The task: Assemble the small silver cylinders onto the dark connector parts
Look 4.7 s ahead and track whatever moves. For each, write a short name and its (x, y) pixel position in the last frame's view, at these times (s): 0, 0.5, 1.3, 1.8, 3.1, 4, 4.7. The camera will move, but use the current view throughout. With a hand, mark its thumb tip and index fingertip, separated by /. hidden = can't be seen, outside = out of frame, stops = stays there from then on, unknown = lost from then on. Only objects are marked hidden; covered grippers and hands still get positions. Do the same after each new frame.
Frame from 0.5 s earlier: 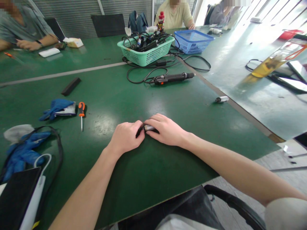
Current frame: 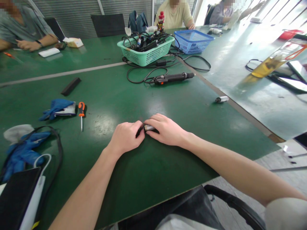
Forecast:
silver cylinder with black tip: (222, 99) (222, 99) (222, 99) (222, 99) (222, 99) (209, 98) hidden
dark connector part: (140, 130) (140, 130) (140, 130) (139, 130) (140, 130) (139, 130) (134, 126)
left hand: (142, 130)/(140, 131) (142, 130)/(140, 131) (142, 129)/(140, 130) (142, 130)/(140, 131) (146, 131)/(140, 131) (144, 130)/(140, 131) (133, 128)/(135, 125)
right hand: (148, 132)/(144, 126) (148, 131)/(144, 126) (149, 131)/(145, 125) (149, 131)/(146, 125) (154, 131)/(147, 129) (210, 101)/(206, 97) (152, 116)/(149, 116)

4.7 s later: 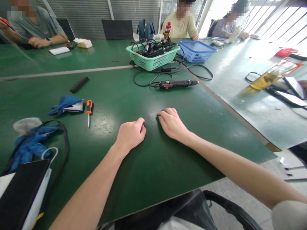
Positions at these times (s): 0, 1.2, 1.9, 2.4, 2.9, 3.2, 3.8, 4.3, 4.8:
silver cylinder with black tip: hidden (157, 126) (160, 128) (162, 130) stops
dark connector part: (143, 125) (143, 128) (145, 131) (147, 132) stops
left hand: (142, 126)/(143, 125) (145, 128)/(144, 127) (147, 130)/(147, 130) (149, 133)/(148, 132) stops
right hand: (161, 117)/(156, 117) (158, 129)/(151, 124) (158, 131)/(153, 129) (159, 134)/(154, 129) (158, 135)/(155, 130) (158, 135)/(155, 131) stops

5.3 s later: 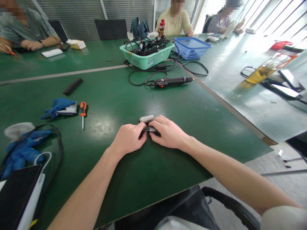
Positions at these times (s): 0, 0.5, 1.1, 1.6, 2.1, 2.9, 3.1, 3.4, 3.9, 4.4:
silver cylinder with brass-colored end: (146, 119) (146, 119) (146, 119) (146, 119) (146, 119) (146, 119) (146, 119) (147, 120) (147, 127) (148, 127)
silver cylinder with black tip: (152, 130) (153, 130) (153, 130) (153, 130) (192, 114) (217, 103) (219, 102) (210, 92) stops
dark connector part: (142, 133) (143, 133) (142, 133) (143, 133) (143, 132) (143, 132) (143, 132) (136, 131) (138, 129) (138, 129)
left hand: (145, 133)/(144, 131) (144, 133)/(144, 131) (144, 133)/(143, 131) (145, 133)/(144, 131) (148, 134)/(145, 129) (147, 132)/(143, 132) (146, 133)/(143, 133) (137, 130)/(136, 130) (140, 129)/(139, 125) (141, 130)/(139, 129)
right hand: (152, 133)/(150, 130) (152, 133)/(150, 130) (152, 133)/(151, 130) (152, 133)/(151, 130) (162, 133)/(154, 131) (212, 105)/(212, 103) (211, 104)/(209, 94) (150, 125)/(143, 114) (147, 131)/(141, 125) (147, 131)/(140, 125)

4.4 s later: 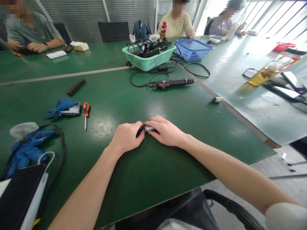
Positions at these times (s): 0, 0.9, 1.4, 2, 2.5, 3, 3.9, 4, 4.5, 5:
right hand: (150, 132)/(143, 126) (149, 132)/(144, 127) (149, 133)/(143, 127) (149, 132)/(144, 127) (149, 132)/(144, 127) (149, 132)/(144, 127) (149, 132)/(145, 127) (149, 132)/(144, 127) (149, 132)/(143, 126) (161, 120)/(153, 117)

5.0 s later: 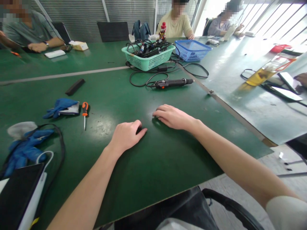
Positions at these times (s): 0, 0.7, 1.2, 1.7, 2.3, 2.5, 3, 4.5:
silver cylinder with brass-colored end: hidden hidden hidden hidden hidden hidden (140, 127) (142, 120)
silver cylinder with black tip: (212, 92) (202, 93) (199, 93) (195, 94) (183, 102) (177, 107) (152, 125) (151, 130)
left hand: (146, 130)/(139, 129) (143, 127)/(138, 129) (143, 127)/(138, 128) (141, 128)/(138, 129) (131, 121)/(131, 123) (130, 121)/(131, 125) (141, 131)/(138, 128) (141, 125)/(138, 121)
right hand: (160, 119)/(152, 117) (195, 94)/(200, 84) (193, 94)/(194, 92) (191, 95)/(191, 91) (136, 130)/(139, 122) (132, 134)/(134, 125) (157, 129)/(147, 120) (152, 135)/(146, 129)

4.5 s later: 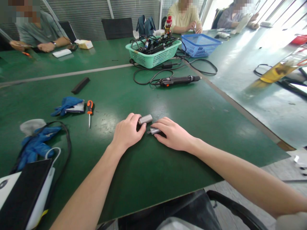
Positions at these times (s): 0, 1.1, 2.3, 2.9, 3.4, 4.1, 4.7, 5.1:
left hand: (144, 124)/(141, 119) (148, 134)/(147, 132) stops

